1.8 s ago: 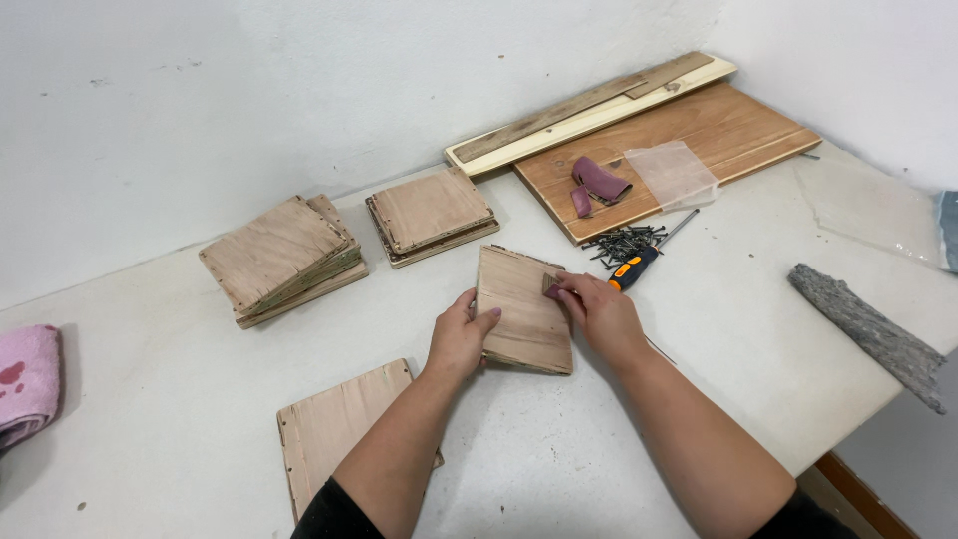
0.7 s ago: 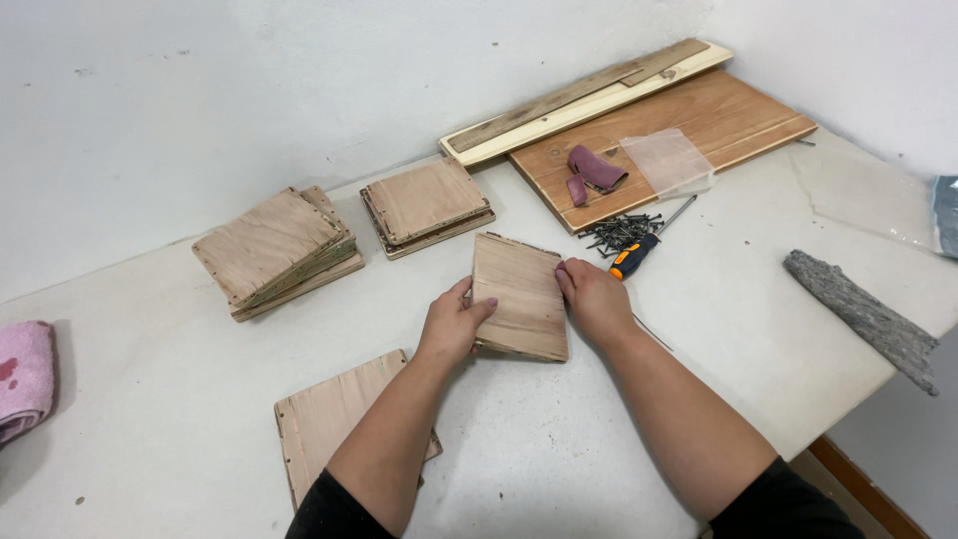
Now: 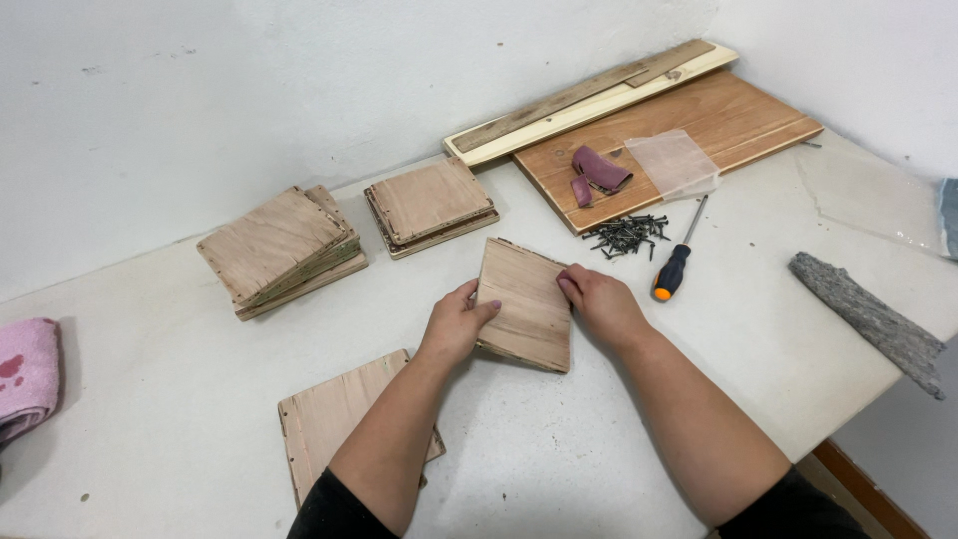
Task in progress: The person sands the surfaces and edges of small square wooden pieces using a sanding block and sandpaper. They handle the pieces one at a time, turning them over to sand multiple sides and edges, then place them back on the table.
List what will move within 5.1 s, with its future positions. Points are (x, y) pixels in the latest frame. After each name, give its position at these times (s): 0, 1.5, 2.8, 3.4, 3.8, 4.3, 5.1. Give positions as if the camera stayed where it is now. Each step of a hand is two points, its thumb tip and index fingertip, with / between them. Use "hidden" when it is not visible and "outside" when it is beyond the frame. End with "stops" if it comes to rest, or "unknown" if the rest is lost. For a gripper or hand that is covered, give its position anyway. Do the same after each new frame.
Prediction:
square plywood piece: (524, 304) (516, 303) (350, 411) stops
square plywood piece: (430, 198) (430, 198) (430, 198) (424, 187) (522, 242) (537, 332) (531, 352)
folded purple sandpaper with tan backing: (566, 280) (563, 329) (566, 297) (545, 298) (589, 263) (556, 286) (546, 292)
left hand: (502, 306)/(490, 283) (490, 299)/(479, 278) (356, 322)/(338, 295) (423, 214)/(412, 193) (472, 245)/(479, 265) (510, 332)/(502, 321) (476, 300)/(489, 304)
right hand: (558, 279)/(567, 288) (559, 330)/(568, 345) (562, 285)/(562, 293) (544, 287)/(544, 301) (598, 247)/(590, 258) (552, 303)/(541, 300) (543, 306)/(532, 298)

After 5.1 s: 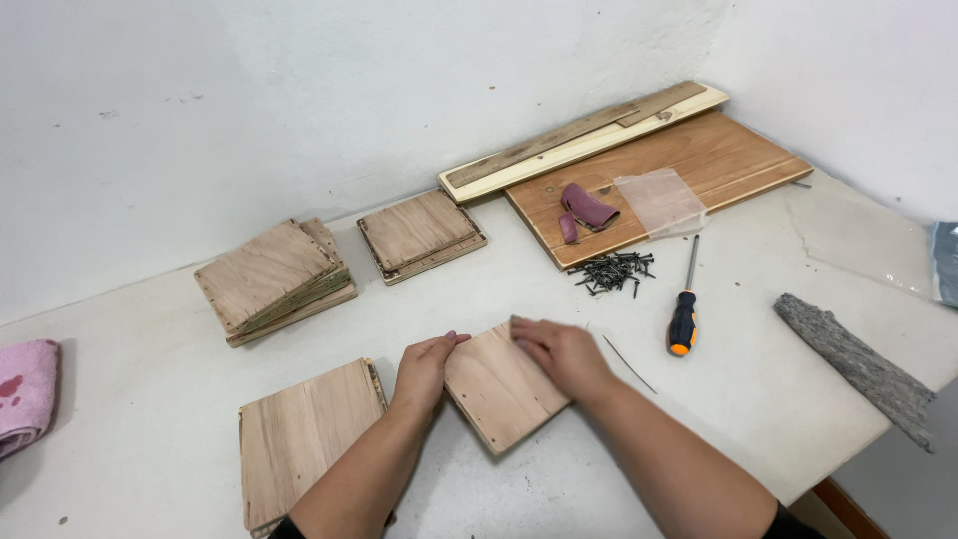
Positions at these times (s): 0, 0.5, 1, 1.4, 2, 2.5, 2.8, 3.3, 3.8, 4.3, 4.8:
square plywood piece: (507, 386) (502, 390) (503, 386) (504, 399) (519, 400) (522, 383) (530, 356) (529, 356) (531, 344) (522, 344) (515, 353)
folded purple sandpaper with tan backing: (521, 328) (476, 360) (480, 360) (491, 341) (515, 326) (552, 316) (568, 289) (539, 307) (500, 341) (510, 321) (563, 281)
left hand: (455, 333)/(470, 337) (460, 335)/(471, 339) (461, 338)/(469, 332) (469, 349)/(469, 337) (512, 399)/(506, 373) (507, 381)/(502, 355) (519, 382)/(516, 339) (516, 379)/(513, 344) (513, 382)/(503, 391) (498, 378)/(498, 362) (504, 372)/(501, 363)
right hand: (517, 342)/(508, 333) (479, 382)/(464, 372) (483, 382)/(467, 372) (496, 365)/(483, 348) (519, 329)/(518, 323) (546, 319)/(535, 312) (575, 308)/(569, 293) (553, 328)/(547, 316) (502, 375)/(492, 358) (510, 354)/(500, 341) (567, 302)/(560, 287)

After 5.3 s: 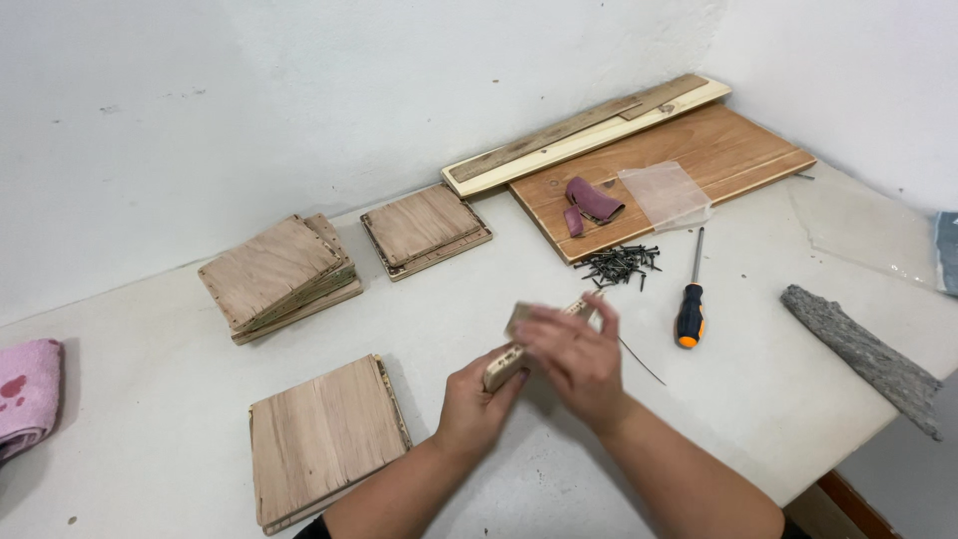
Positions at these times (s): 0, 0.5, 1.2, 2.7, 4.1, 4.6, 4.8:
square plywood piece: (543, 344) (545, 345) (544, 335) (519, 325) (528, 326) (488, 318) (491, 319)
folded purple sandpaper with tan backing: (524, 319) (506, 339) (498, 344) (571, 301) (560, 290) (550, 290) (484, 361)
left hand: (526, 379)/(528, 352) (523, 373)/(515, 373) (511, 372)/(514, 362) (501, 355)/(500, 330) (504, 361)/(503, 339) (440, 311)/(445, 314) (429, 320)/(439, 324)
right hand: (524, 348)/(514, 337) (515, 367)/(504, 356) (505, 379)/(493, 366) (572, 296)/(563, 292) (583, 290)/(570, 297) (563, 303)/(554, 290) (494, 390)/(479, 371)

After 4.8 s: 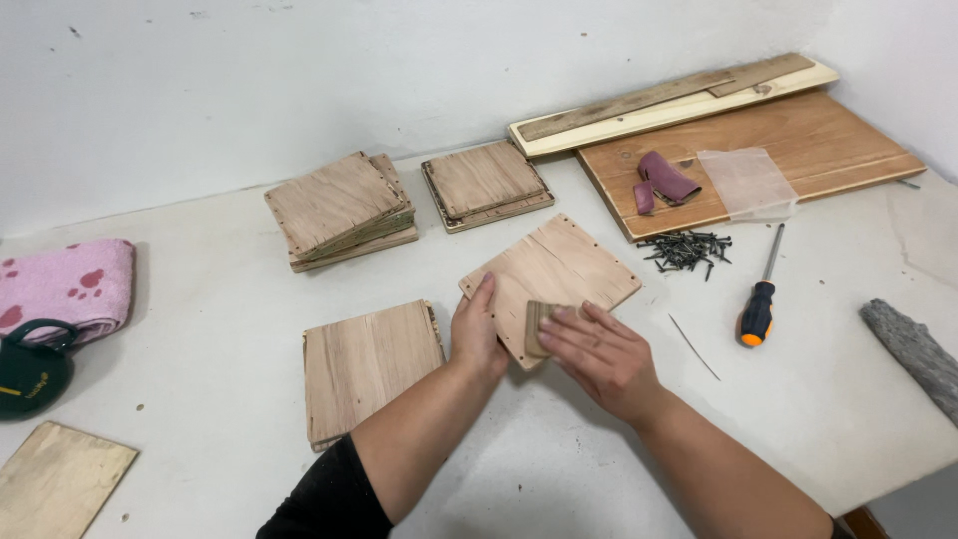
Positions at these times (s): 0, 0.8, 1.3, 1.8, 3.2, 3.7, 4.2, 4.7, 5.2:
square plywood piece: (549, 287) (526, 258) (551, 310) (555, 308) (553, 313) (552, 313) (554, 322) (551, 313) (558, 313)
folded purple sandpaper with tan backing: (543, 328) (572, 314) (551, 311) (598, 289) (581, 279) (555, 306) (514, 346) (538, 298) (591, 286)
left hand: (488, 278)/(493, 284) (470, 246)/(466, 248) (521, 285)/(514, 278) (501, 276)/(504, 278) (512, 268)/(492, 257) (522, 277)/(526, 273) (524, 278)/(524, 269) (525, 274)/(525, 266) (509, 267)/(525, 264)
right hand: (549, 358)/(537, 337) (587, 327)/(576, 313) (552, 330)/(538, 318) (596, 303)/(591, 290) (582, 295)/(577, 287) (551, 327)/(543, 318) (514, 373)/(497, 361) (559, 308)/(546, 296) (586, 297)/(595, 302)

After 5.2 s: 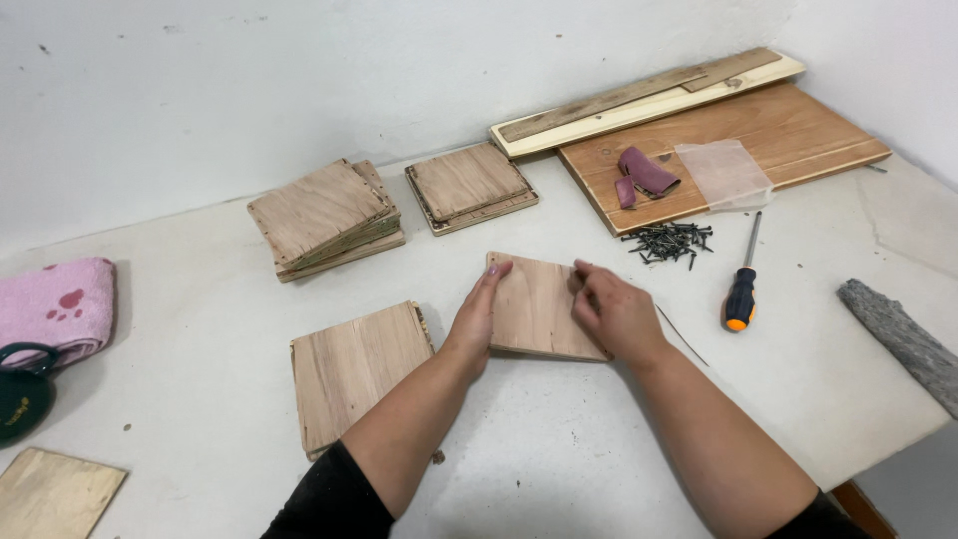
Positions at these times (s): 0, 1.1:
folded purple sandpaper with tan backing: (578, 280) (562, 268)

